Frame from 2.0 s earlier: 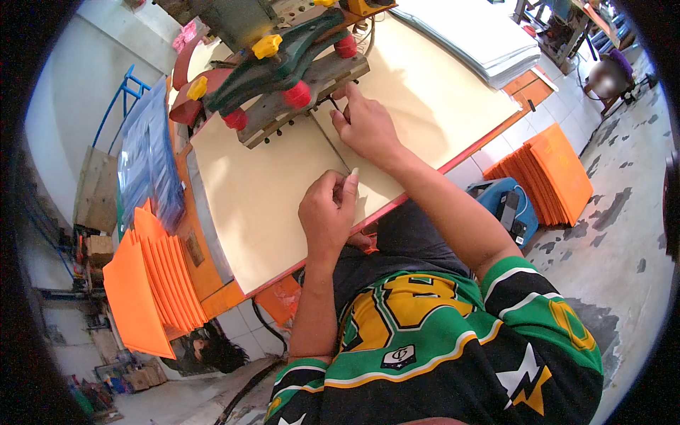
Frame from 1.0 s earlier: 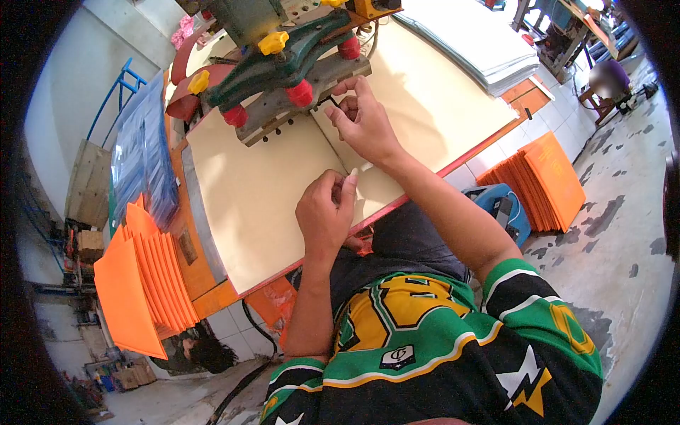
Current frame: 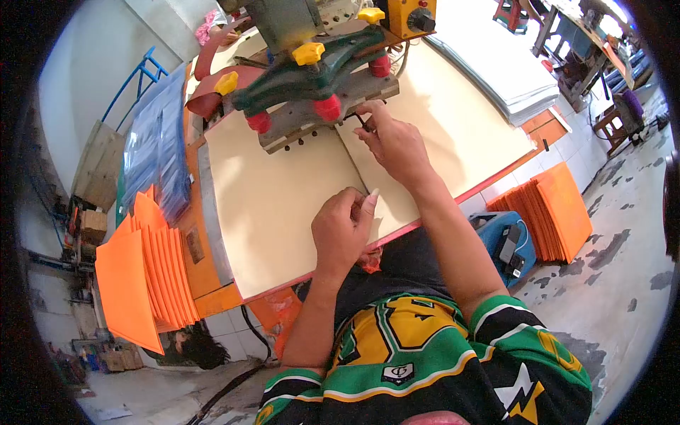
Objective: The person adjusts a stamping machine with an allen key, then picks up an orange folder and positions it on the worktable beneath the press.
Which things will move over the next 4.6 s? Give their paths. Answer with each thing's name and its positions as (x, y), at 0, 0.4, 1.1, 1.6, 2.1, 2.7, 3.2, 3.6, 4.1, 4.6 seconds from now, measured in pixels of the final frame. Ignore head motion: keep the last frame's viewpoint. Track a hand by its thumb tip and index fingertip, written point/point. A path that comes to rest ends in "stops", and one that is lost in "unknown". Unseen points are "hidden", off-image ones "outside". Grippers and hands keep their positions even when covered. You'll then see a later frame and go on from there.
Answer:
black allen key: (361, 120) (360, 120) (357, 121) (369, 123) (380, 125) (382, 129) (411, 130) (481, 105) (475, 111) (476, 113)
left hand: (373, 195)/(361, 206) (373, 195)/(360, 206) (374, 194)/(359, 206) (375, 194)/(359, 206) (337, 190)/(345, 203) (324, 191)/(338, 204) (357, 191)/(349, 192) (365, 193)/(354, 190) (373, 198)/(355, 188) (386, 213)/(365, 192)
right hand: (358, 131)/(362, 112) (354, 130)/(369, 113) (351, 125)/(360, 115) (371, 122)/(375, 124) (383, 122)/(386, 131) (387, 124)/(388, 130) (421, 127)/(412, 134) (480, 112)/(477, 107) (475, 116)/(473, 109) (476, 119)/(474, 105)

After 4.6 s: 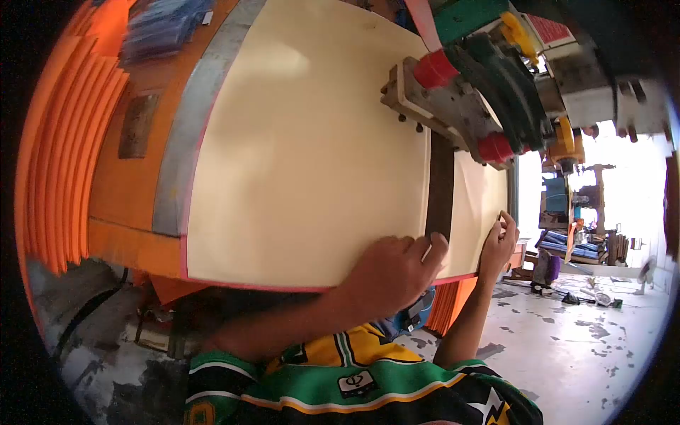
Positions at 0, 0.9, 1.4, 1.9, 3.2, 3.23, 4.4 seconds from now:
orange folder with gold emblem: (175, 289) (175, 289) (175, 289) (175, 289) (174, 252) (174, 250) (209, 288)
left hand: (437, 269)/(435, 239) (426, 292)/(440, 267) (432, 292)/(435, 275) (393, 329)/(389, 321) (166, 284)/(163, 285) (166, 285)/(164, 286) (148, 260)/(144, 246)

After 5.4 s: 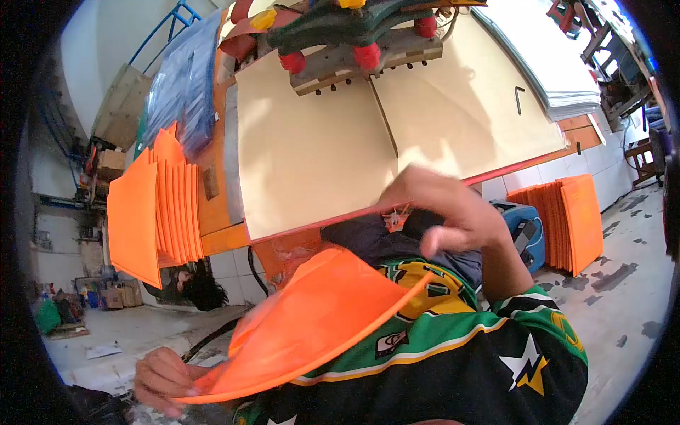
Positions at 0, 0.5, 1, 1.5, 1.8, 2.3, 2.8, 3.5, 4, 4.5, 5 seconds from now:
orange folder with gold emblem: (303, 324) (258, 272) (365, 192) (368, 233) (384, 230) (389, 149) (391, 153) (385, 151) (382, 148) (373, 147) (364, 151)
left hand: (186, 409)/(184, 412) (85, 284)/(72, 259) (252, 250)/(226, 205) (272, 274)/(257, 236) (296, 267)/(293, 233) (307, 150)/(309, 135) (304, 132)/(312, 117) (324, 139)/(306, 114) (314, 133)/(300, 114) (313, 130)/(299, 111) (309, 125)/(297, 109)
right hand: (417, 255)/(384, 206) (404, 246)/(394, 231) (500, 146)/(479, 135) (459, 198)/(453, 197) (480, 187)/(476, 190) (464, 78)/(473, 88) (449, 52)/(462, 67) (454, 75)/(463, 84) (454, 95)/(464, 88) stops

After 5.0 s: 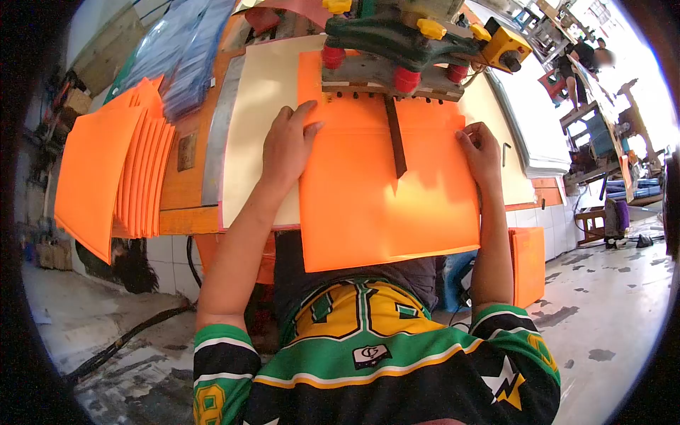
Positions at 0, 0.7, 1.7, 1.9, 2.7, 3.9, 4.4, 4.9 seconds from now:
left hand: (318, 123)/(310, 103) (314, 121)/(312, 103) (312, 130)/(316, 109) (315, 129)/(321, 109) (310, 125)/(315, 112) (306, 124)/(308, 108) (311, 188)/(312, 172) (313, 188)/(313, 171)
right hand: (459, 134)/(465, 136) (461, 141)/(463, 137) (466, 143)/(465, 138) (464, 142)/(463, 140) (465, 141)/(460, 137) (461, 142)/(461, 133) (463, 174)/(458, 162) (465, 171)/(459, 161)

